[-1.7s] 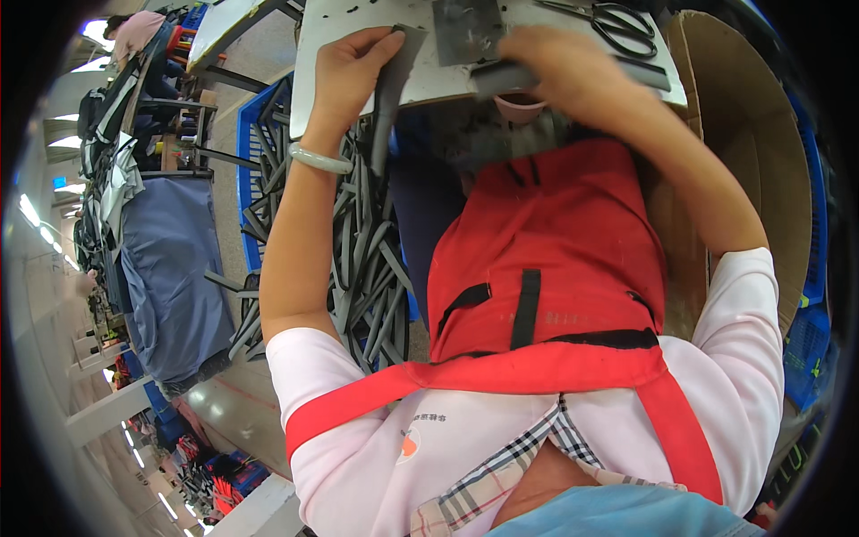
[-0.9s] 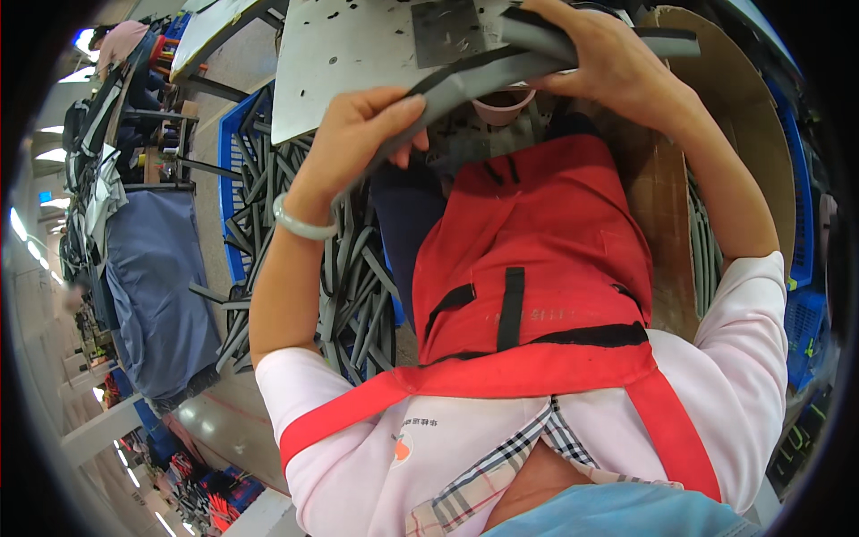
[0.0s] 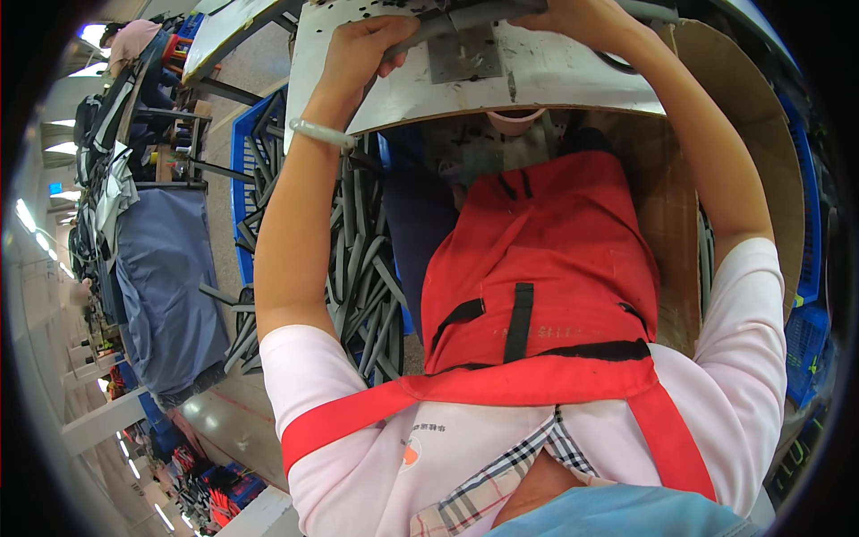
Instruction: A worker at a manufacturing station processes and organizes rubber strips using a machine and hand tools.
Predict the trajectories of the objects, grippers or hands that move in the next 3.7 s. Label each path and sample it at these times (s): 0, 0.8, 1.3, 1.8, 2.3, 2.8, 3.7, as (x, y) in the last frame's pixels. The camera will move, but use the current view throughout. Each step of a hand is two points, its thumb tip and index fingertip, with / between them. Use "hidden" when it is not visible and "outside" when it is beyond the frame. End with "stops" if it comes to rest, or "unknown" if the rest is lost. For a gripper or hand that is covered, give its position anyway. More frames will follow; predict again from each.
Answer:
bundle of gray rubber strips: (577, 7) (636, 125) (609, 118) (573, 53) (550, 41) (550, 43) (638, 129)
gray strip with black edge: (389, 51) (408, 164) (416, 171) (436, 165) (440, 169) (443, 174) (429, 202)
left hand: (414, 24)/(421, 27) (446, 126)/(441, 123) (459, 151)/(455, 142) (465, 168)/(457, 161) (469, 175)/(461, 167) (471, 180)/(463, 172) (453, 156)/(447, 170)
right hand: (522, 22)/outside (706, 51)/(682, 34) (665, 52)/(647, 38) (644, 32)/(630, 21) (634, 16)/(617, 9) (633, 16)/(617, 10) (706, 85)/(690, 70)

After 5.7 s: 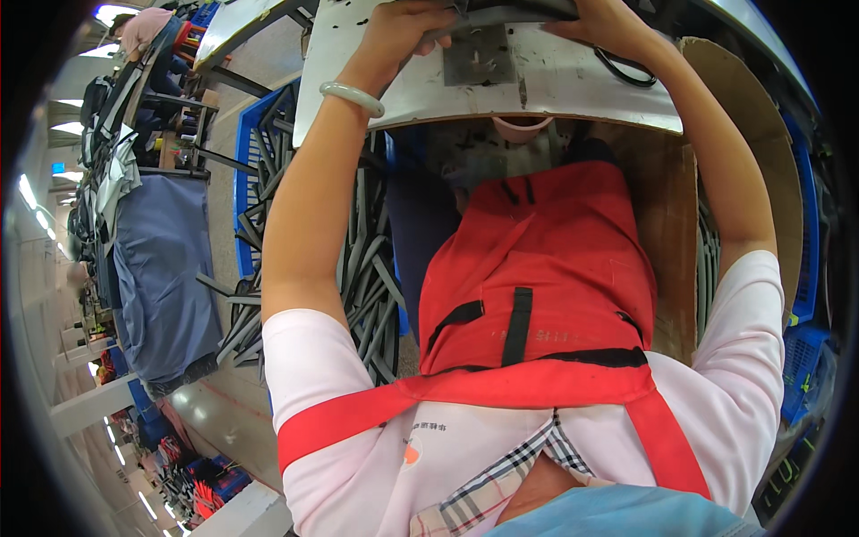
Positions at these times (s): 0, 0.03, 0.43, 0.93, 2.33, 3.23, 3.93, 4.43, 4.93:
bundle of gray rubber strips: (550, 8) (549, 8) (569, 140) (575, 69) (555, 126) (613, 43) (619, 33) (573, 80) (576, 90)
gray strip with black edge: (416, 34) (415, 34) (516, 123) (524, 95) hidden hidden hidden hidden hidden
gray strip with black edge: hidden hidden hidden (440, 125) (401, 121) (534, 51) (521, 21) hidden hidden
gray strip with black edge: hidden hidden hidden hidden hidden (410, 78) (387, 65) (377, 104) (532, 120)
left hand: (449, 15)/(454, 21) (448, 16)/(454, 22) (550, 80)/(540, 77) (472, 104)/(475, 102) (475, 49)/(473, 53) (462, 58)/(452, 54) (440, 17)/(443, 24) (411, 46)/(408, 47) (461, 121)/(471, 119)
right hand: (555, 32)/outside (553, 32)/outside (477, 189)/(466, 172) (585, 98)/(582, 31) (534, 129)/(515, 97) (586, 65)/(595, 13) (575, 32)/(577, 9) (591, 110)/(577, 66) (585, 113)/(578, 61)

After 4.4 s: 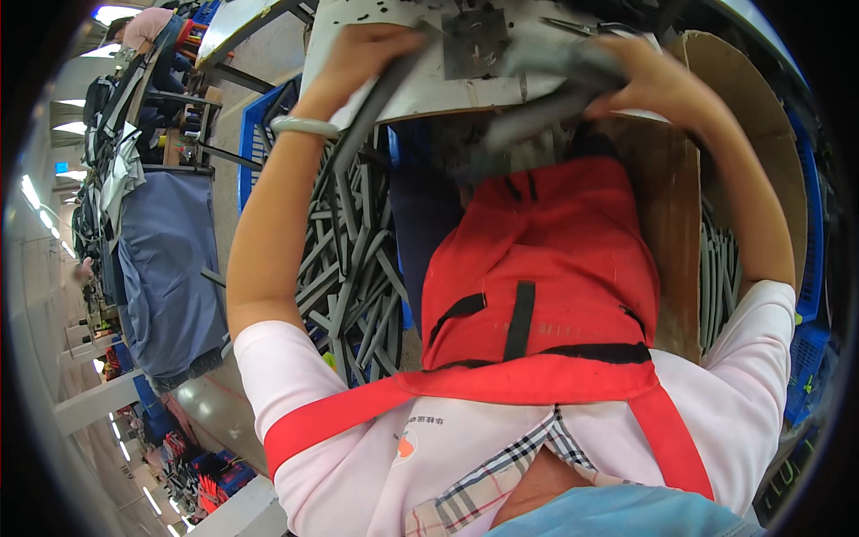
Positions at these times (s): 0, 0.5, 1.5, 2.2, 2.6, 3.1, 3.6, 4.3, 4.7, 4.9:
bundle of gray rubber strips: (577, 74) (580, 84) (623, 28) (637, 44) (540, 180) (559, 236) (551, 218) (545, 185) (606, 68) (605, 41)
gray strip with black edge: (380, 97) (536, 115) (550, 24) hidden hidden hidden hidden hidden hidden hidden
gray strip with black edge: hidden (420, 182) (424, 50) (417, 47) (497, 127) (525, 263) hidden hidden hidden hidden
gray strip with black edge: hidden hidden hidden hidden (404, 265) (419, 231) (396, 276) (415, 201) (448, 85) (445, 61)
left hand: (413, 39)/(411, 40) (464, 115)/(474, 113) (460, 24)/(458, 26) (451, 3)/(461, 10) (515, 63)/(503, 73) (482, 264)/(473, 259) (469, 284)/(460, 275) (448, 187)/(450, 171) (476, 71)/(476, 71) (477, 39)/(474, 38)
right hand: (595, 105)/(581, 60) (590, 107)/(583, 55) (604, 51)/(610, 31) (601, 31)/(608, 15) (544, 195)/(531, 166) (570, 252)/(558, 223) (566, 236)/(555, 199) (575, 207)/(555, 155) (630, 102)/(614, 31) (624, 76)/(610, 14)

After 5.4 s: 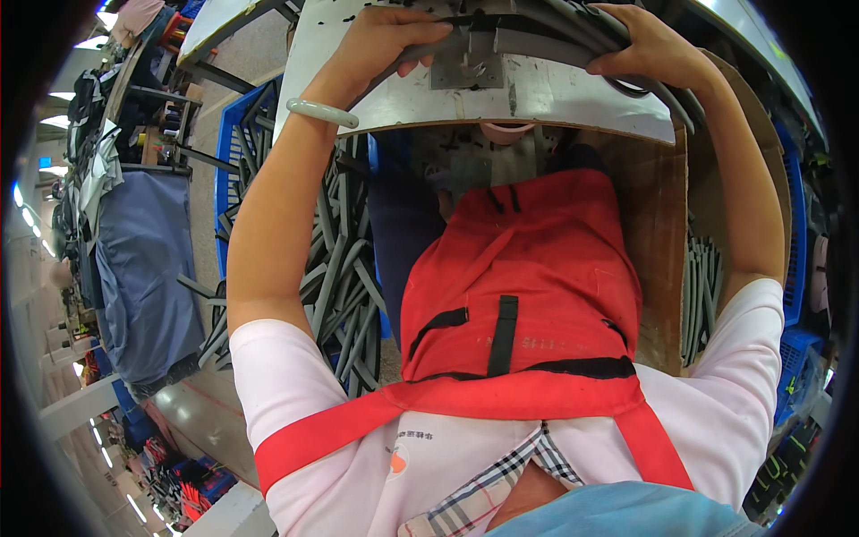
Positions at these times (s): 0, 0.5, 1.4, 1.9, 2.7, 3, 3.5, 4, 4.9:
bundle of gray rubber strips: (591, 38) (591, 41) (566, 127) (612, 69) (615, 55) (614, 56) (621, 69) (665, 177) (668, 166)
left hand: (442, 30)/(444, 28) (432, 15)/(442, 22) (454, 126)/(460, 116) (493, 161)/(499, 159) (481, 209)/(489, 208) (486, 219)/(494, 219) (484, 223)/(490, 222) outside outside
right hand: (596, 72)/(590, 29) (601, 75)/(600, 47) (591, 162)/(578, 104) (621, 103)/(609, 59) (600, 79)/(589, 41) (597, 79)/(583, 41) (622, 113)/(600, 57) (661, 212)/(656, 166) (655, 193)/(651, 158)

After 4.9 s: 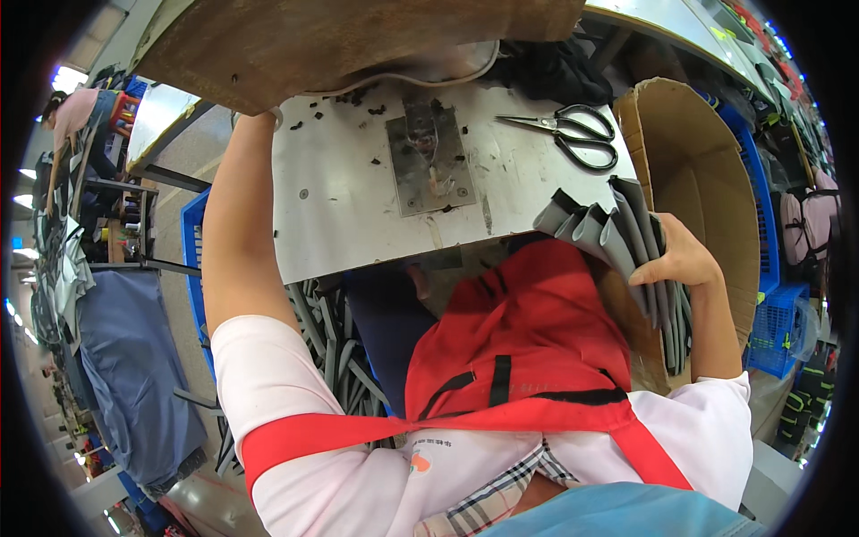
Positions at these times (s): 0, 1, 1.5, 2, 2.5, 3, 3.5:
bundle of gray rubber strips: (642, 248) (632, 247) (626, 254) (616, 259) (612, 263) (610, 273) (586, 278)
left hand: (303, 65)/(295, 43) (286, 64)/(275, 44) (292, 52)/(289, 42) (280, 60)/(276, 49) (284, 58)/(275, 58) (289, 51)/(290, 47) (243, 86)/(243, 77)
right hand: (631, 283)/(624, 238) (632, 283)/(620, 233) (625, 292)/(612, 238) (613, 294)/(600, 243) (607, 298)/(594, 247) (605, 306)/(588, 253) (595, 312)/(576, 257)

